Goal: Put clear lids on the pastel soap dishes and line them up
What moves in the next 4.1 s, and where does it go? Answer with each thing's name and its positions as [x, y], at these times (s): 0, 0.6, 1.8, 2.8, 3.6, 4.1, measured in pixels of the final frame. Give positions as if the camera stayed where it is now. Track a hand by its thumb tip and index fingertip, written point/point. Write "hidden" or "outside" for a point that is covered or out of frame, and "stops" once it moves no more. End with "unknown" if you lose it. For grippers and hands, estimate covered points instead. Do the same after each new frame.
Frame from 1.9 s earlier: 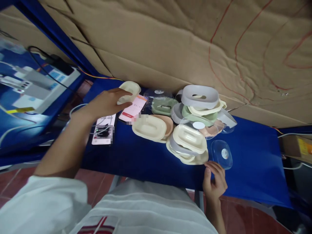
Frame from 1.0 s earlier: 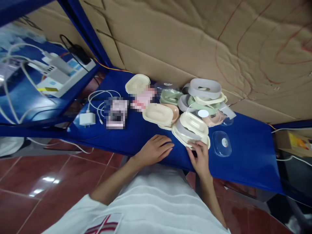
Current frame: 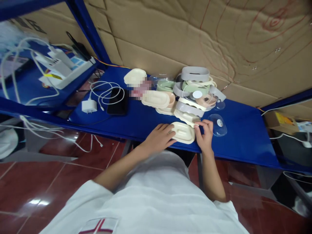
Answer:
cream soap dish base: [183, 133] [165, 131] [173, 132] [167, 137] hidden hidden
pink soap dish: [207, 102] [207, 102] [203, 100] [183, 133] [175, 132] [175, 133]
clear lid with sticker: [218, 125] [218, 125] [218, 125] [218, 125] [217, 122] [176, 135]
left hand: [175, 139]/[173, 135] [157, 138]/[155, 136] [164, 139]/[165, 135] [167, 145]/[171, 129] [166, 141]/[170, 132] [169, 143]/[168, 122]
right hand: [196, 125]/[195, 123] [190, 125]/[191, 116] [205, 105]/[208, 99] [173, 146]/[174, 138] [207, 128]/[218, 119] [179, 150]/[180, 136]

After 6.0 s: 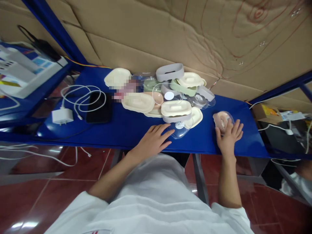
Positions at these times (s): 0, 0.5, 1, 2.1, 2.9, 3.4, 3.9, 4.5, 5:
cream soap dish base: [195, 118] [196, 121] [196, 137] [156, 138] [156, 139] hidden hidden hidden hidden
pink soap dish: [156, 99] [156, 99] [156, 99] [156, 99] [156, 117] [158, 138] [155, 138] [160, 137] [161, 138]
clear lid with sticker: [179, 129] [179, 129] [179, 129] [179, 129] [179, 129] [179, 129] [179, 127] [163, 137] [163, 138]
cream soap dish base: [176, 108] [176, 108] [176, 108] [195, 115] [201, 116] stops
grey soap dish: [175, 118] [175, 118] [175, 118] [186, 119] [196, 123] stops
left hand: [170, 142]/[174, 132] [166, 139]/[166, 133] [157, 136]/[162, 127] [150, 148]/[149, 143] [151, 149]/[151, 138] [152, 149]/[153, 140] [149, 149]/[151, 138] [159, 149]/[157, 127] [159, 150]/[156, 133]
right hand: [214, 129]/[226, 120] [191, 132]/[191, 124] [187, 144]/[187, 139] [194, 129]/[198, 118] [171, 132]/[168, 126] [167, 153]/[162, 146] [179, 139]/[180, 128] [171, 150]/[165, 142] [170, 151]/[164, 144]

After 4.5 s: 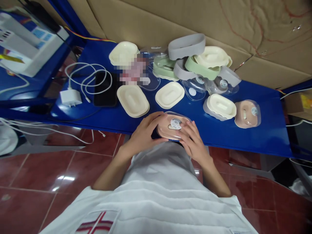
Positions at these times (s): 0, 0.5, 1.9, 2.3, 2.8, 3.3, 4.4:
pink soap dish: [172, 127] [172, 128] [267, 127] stops
clear lid with sticker: [174, 126] [174, 127] [270, 126] stops
cream soap dish base: [133, 100] [133, 100] [172, 119] [173, 122] [175, 123] [174, 124] hidden
green soap dish: [202, 68] [202, 68] [202, 68] [198, 68] [199, 68] [190, 99] [174, 121]
left hand: [168, 139]/[167, 115] [168, 140]/[165, 122] [172, 138]/[183, 134] [162, 131]/[167, 128] [164, 132]/[169, 130] [165, 132]/[167, 124] [147, 90]/[150, 88]
right hand: [181, 140]/[175, 132] [179, 141]/[174, 134] [214, 131]/[218, 122] [207, 81]/[208, 70] [208, 79]/[207, 72] [203, 112]/[202, 105] [180, 136]/[177, 130]

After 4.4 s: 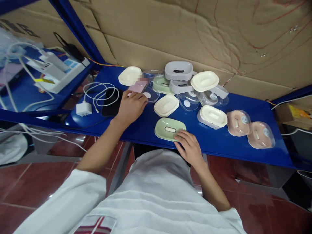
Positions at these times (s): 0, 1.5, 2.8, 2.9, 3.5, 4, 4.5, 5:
green soap dish: [170, 129] [171, 129] [170, 128] [170, 128] [181, 127] [245, 102] [239, 102] [239, 102]
clear lid with sticker: [148, 95] [174, 128] [170, 127] [170, 128] [182, 126] [248, 101] [241, 100] [241, 100]
smartphone with pink screen: [138, 86] [139, 89] [143, 110] stops
cream soap dish base: [214, 116] [214, 116] [214, 116] [214, 116] [214, 116] [214, 116] [209, 112] [170, 129]
left hand: [146, 102]/[149, 101] [142, 99]/[134, 93] [165, 140]/[166, 126] [165, 140]/[166, 126] [165, 140]/[166, 122] [164, 137]/[167, 131] [165, 136]/[167, 131] [166, 141]/[170, 133]
right hand: [176, 143]/[173, 137] [179, 143]/[180, 130] [176, 143]/[174, 130] [177, 143]/[174, 130] [187, 142]/[192, 128] [242, 108]/[256, 100] [213, 123]/[213, 117] [175, 145]/[173, 138]

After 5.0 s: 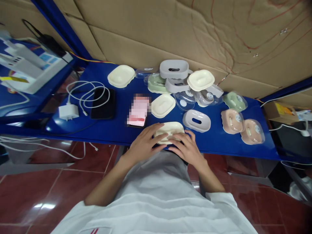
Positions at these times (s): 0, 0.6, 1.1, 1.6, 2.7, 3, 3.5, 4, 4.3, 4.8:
grey soap dish: [196, 121] [170, 131] [170, 131] [169, 131] [170, 133] [171, 135] [216, 121] [250, 110] stops
clear lid with sticker: [185, 100] [185, 100] [185, 100] [194, 115] [173, 133] [173, 134] [217, 120] [252, 109] stops
cream soap dish base: [163, 105] [163, 105] [163, 105] [163, 105] [163, 105] [163, 105] [163, 105] [163, 105] [170, 112] [175, 121]
left hand: [164, 143]/[168, 135] [164, 143]/[168, 130] [164, 142]/[168, 134] [163, 142]/[167, 134] [164, 145]/[162, 127] [165, 147]/[163, 127] [163, 141]/[166, 130] [164, 136]/[169, 128] [170, 128]/[176, 120] [168, 129]/[173, 127]
right hand: [173, 146]/[170, 139] [178, 143]/[172, 137] [184, 126]/[180, 116] [205, 121]/[203, 117] [174, 146]/[169, 139] [173, 147]/[174, 131] unknown

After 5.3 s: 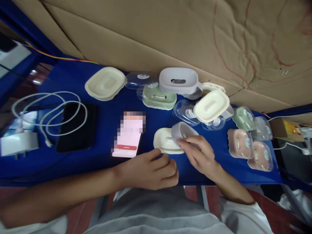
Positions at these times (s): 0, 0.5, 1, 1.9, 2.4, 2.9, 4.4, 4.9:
grey soap dish: [185, 133] [170, 136] [170, 136] [175, 143] [176, 142] [174, 140] [178, 138] [177, 141]
clear lid with sticker: [187, 112] [187, 112] [187, 112] [185, 120] [187, 120] [178, 136] [178, 142] [178, 144]
left hand: [170, 166]/[172, 169] [164, 150]/[169, 148] [164, 148]/[167, 147] [164, 152]/[168, 151] [163, 150]/[168, 151] [164, 147]/[176, 146] [163, 148]/[176, 147] [164, 151]/[175, 149]
right hand: [184, 150]/[176, 143] [177, 154]/[172, 146] [178, 151]/[170, 145] [191, 132]/[190, 123] [197, 131]/[195, 123] [187, 151]/[187, 143] [180, 158]/[178, 142] [179, 162]/[180, 143]

